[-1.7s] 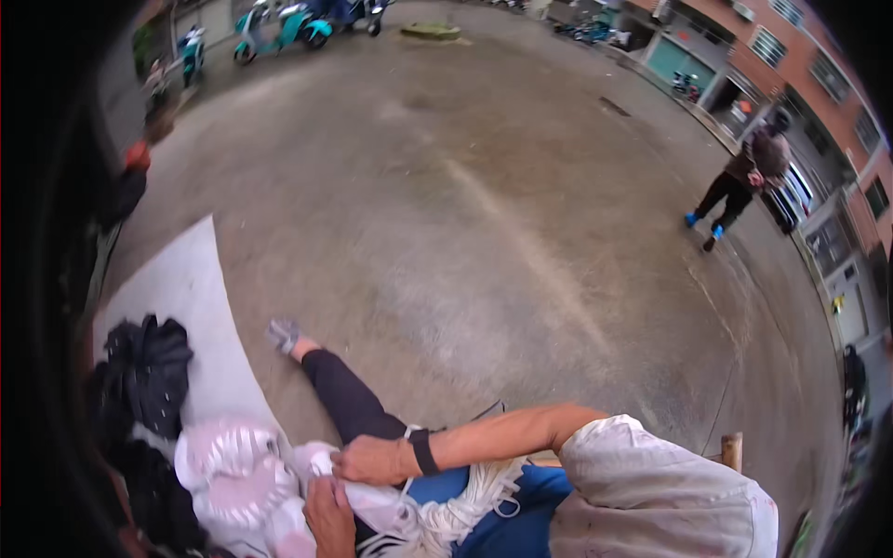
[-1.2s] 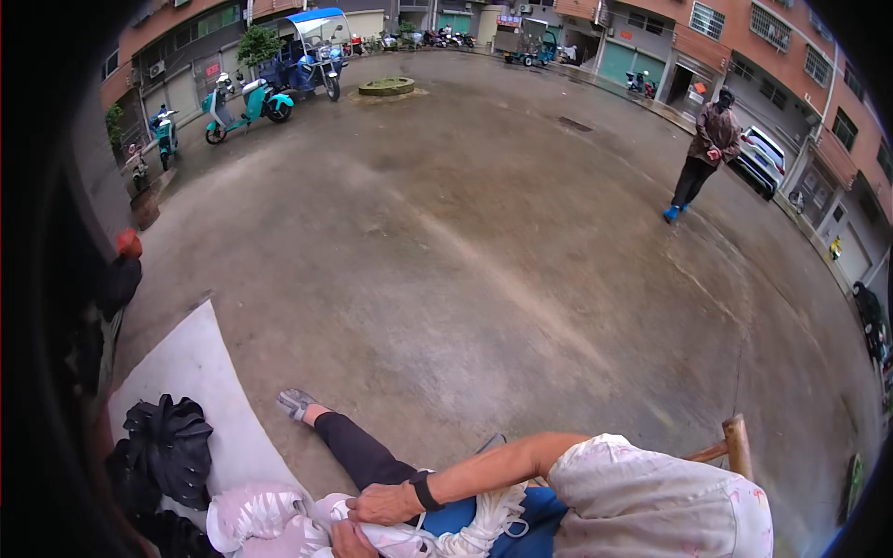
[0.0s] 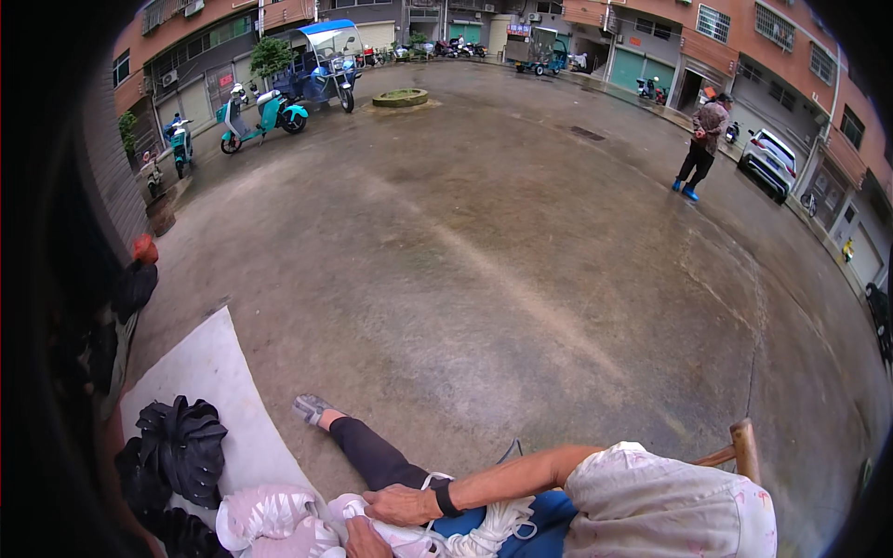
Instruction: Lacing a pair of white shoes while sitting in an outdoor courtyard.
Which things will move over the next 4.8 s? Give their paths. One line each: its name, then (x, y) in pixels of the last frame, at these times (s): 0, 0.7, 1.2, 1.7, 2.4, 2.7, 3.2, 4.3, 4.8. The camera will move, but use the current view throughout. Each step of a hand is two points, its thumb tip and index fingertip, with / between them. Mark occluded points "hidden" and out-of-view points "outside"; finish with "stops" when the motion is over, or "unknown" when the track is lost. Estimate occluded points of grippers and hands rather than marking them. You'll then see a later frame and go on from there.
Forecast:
white and pink shoe: (388, 533) (390, 534) (389, 523) (390, 525) (394, 527) (389, 521) (395, 525) (389, 528) (370, 536)
white shoelace: (357, 512) (359, 514) (373, 514) (372, 516) (375, 518) (371, 513) (376, 510) (370, 532) (372, 549)
left hand: (376, 534)/(365, 525) (378, 533)/(371, 528) (373, 523)/(363, 518) (371, 526)/(361, 521) (374, 526)/(368, 523) (371, 520)/(368, 518) (381, 519)/(375, 518) (369, 542)/(373, 540) outside/(350, 551)
right hand: (379, 520)/(380, 513) (382, 522)/(382, 515) (382, 506)/(380, 505) (385, 509)/(379, 507) (387, 512)/(381, 510) (381, 506)/(373, 503) (390, 508)/(383, 506) (378, 531)/(369, 528) (379, 547)/(386, 551)

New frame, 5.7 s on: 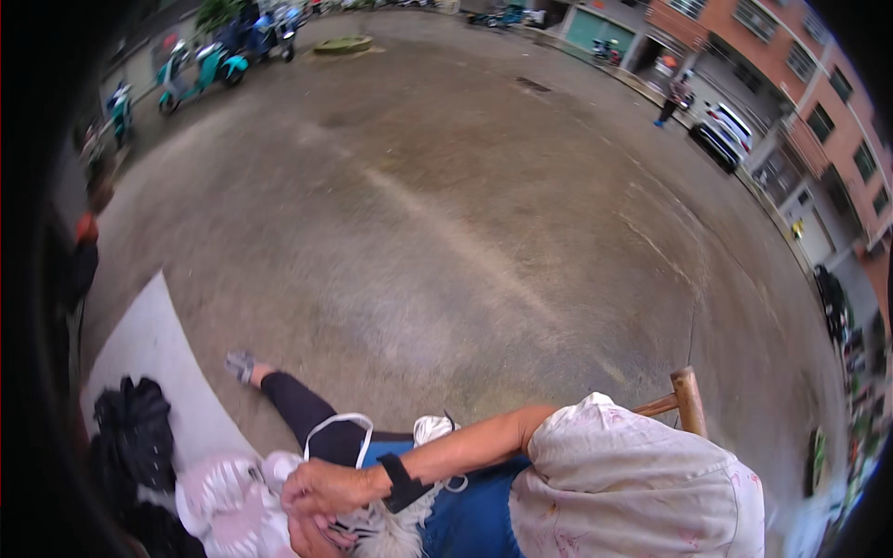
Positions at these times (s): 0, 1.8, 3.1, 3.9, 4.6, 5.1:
white and pink shoe: (290, 481) (308, 481) (323, 478) stops
white shoelace: (335, 420) (295, 529) (284, 528) (259, 537) (302, 472) (302, 469)
right hand: (292, 508)/(294, 512) (353, 503)/(354, 494) (298, 526)/(288, 527) (424, 145)/(409, 152) (323, 450)/(313, 443) (314, 438)/(302, 436)

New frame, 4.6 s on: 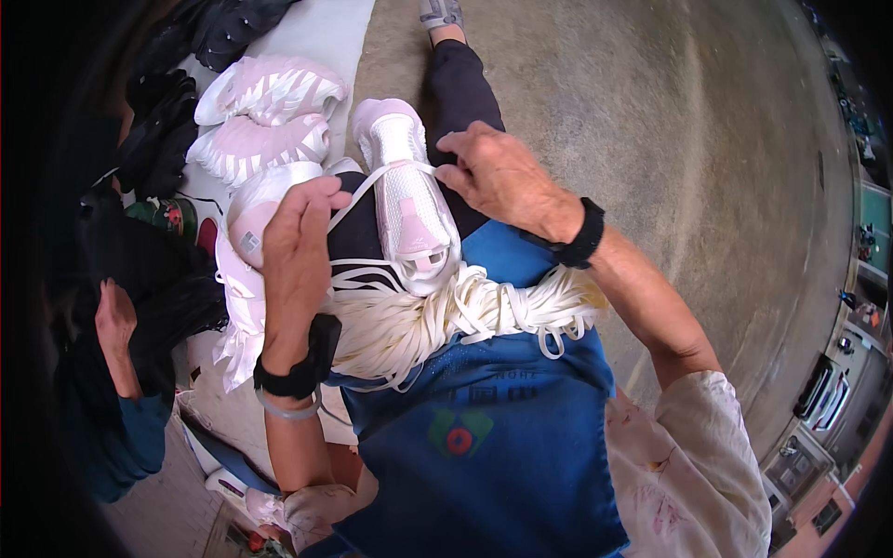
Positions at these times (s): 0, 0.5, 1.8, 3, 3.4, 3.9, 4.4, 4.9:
white and pink shoe: (406, 195) (406, 195) (406, 195) (413, 189) (410, 191) (410, 193) (410, 187) (425, 183)
left hand: (316, 197)/(330, 185) (367, 216)/(372, 216) (370, 170)/(368, 173) (388, 181)/(369, 152) (386, 203)/(366, 169) (375, 194)/(372, 181) (377, 187)/(364, 183) (418, 178)/(406, 169)
right hand: (452, 168)/(450, 149) (467, 149)/(455, 132) (451, 164)/(452, 157) (440, 173)/(457, 150) (436, 199)/(458, 173) (440, 188)/(453, 176) (438, 168)/(437, 151) (445, 180)/(432, 162)

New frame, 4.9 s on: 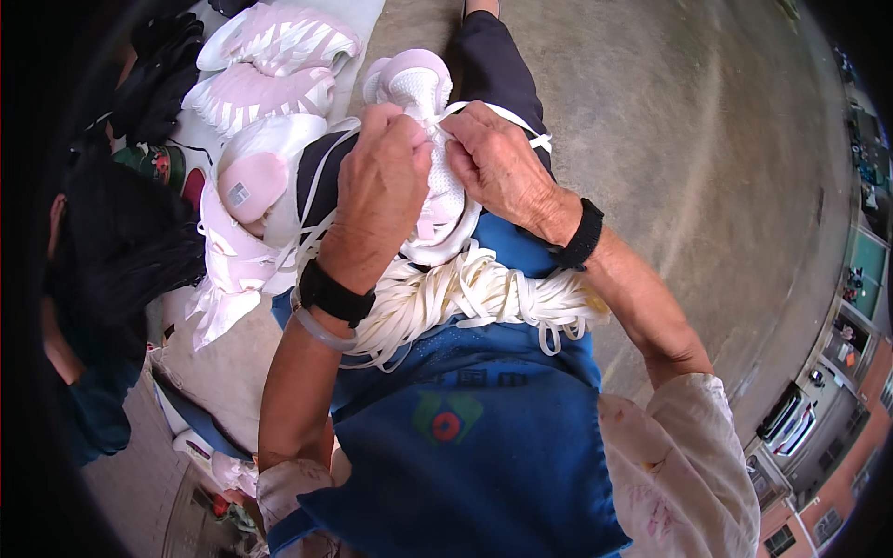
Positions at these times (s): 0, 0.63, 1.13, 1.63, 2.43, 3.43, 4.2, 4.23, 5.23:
white and pink shoe: (431, 153) (410, 161) (402, 158) (396, 163) (392, 139) (419, 160) (418, 162) (418, 162) (428, 161)
white shoelace: (428, 127) (395, 127) (404, 127) (392, 133) (388, 129) (406, 134) (451, 140) (449, 142) (441, 153)
left hand: (425, 147)/(414, 137) (387, 146)/(386, 134) (389, 157)/(383, 124) (375, 139)/(376, 125) (383, 140)/(380, 131) (409, 79)/(377, 58) (381, 90)/(365, 83) (376, 95)/(361, 87) (422, 140)/(420, 186)
right hand: (453, 153)/(442, 132) (432, 152)/(415, 131) (407, 186)/(413, 179) (400, 153)/(413, 148) (399, 142)/(405, 135) (450, 110)/(443, 155) (565, 171)/(563, 171) (506, 177)/(512, 170) (460, 170)/(455, 159)

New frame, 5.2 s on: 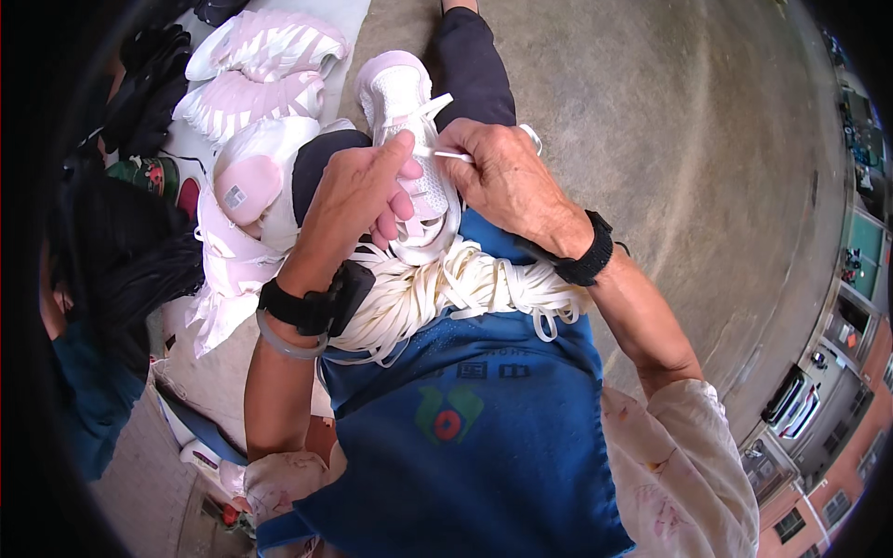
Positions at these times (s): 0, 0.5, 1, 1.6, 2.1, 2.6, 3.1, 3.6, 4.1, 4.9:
white shoelace: (430, 148) (406, 161) (406, 167) (395, 204) (432, 198) (378, 202) (420, 212) (397, 184) (407, 136) (399, 135)
left hand: (410, 135)/(410, 181) (412, 156)/(414, 187) (401, 216)/(410, 221) (219, 176)/(251, 157) (195, 196)/(205, 207) (346, 292)/(365, 313) (455, 335)/(446, 341) (391, 172)/(433, 168) (183, 272)/(188, 277) (111, 382)/(108, 352)
right hand: (449, 163)/(443, 153) (414, 257)/(419, 254) (432, 170)/(431, 126) (509, 186)/(496, 164) (622, 113)/(599, 114) (531, 140)/(476, 179) (396, 203)/(397, 200) (397, 246)/(386, 279) (535, 162)/(518, 183) (538, 112)/(534, 112)

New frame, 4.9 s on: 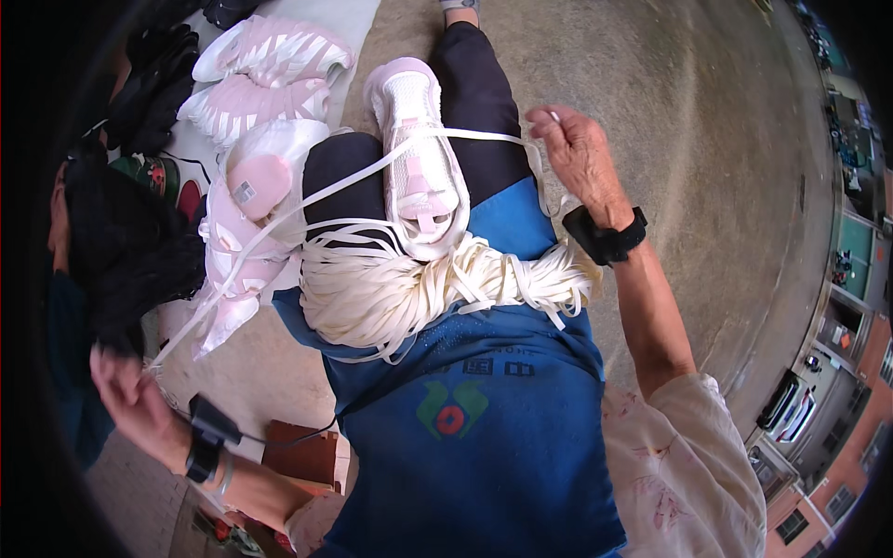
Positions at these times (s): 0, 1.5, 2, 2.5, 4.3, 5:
white shoelace: (419, 135) (408, 141) (398, 137) (398, 134) (419, 124) (499, 265)
left hand: (106, 370)/(104, 338) (369, 165)/(369, 164) (378, 149)/(379, 154) (382, 143)/(383, 153) (405, 200)/(420, 181) (556, 438)/(591, 421)
right hand: (542, 122)/(537, 122) (426, 170)/(423, 165) (416, 158)/(423, 154) (413, 155)/(420, 153) (467, 177)/(460, 186) (612, 390)/(590, 394)

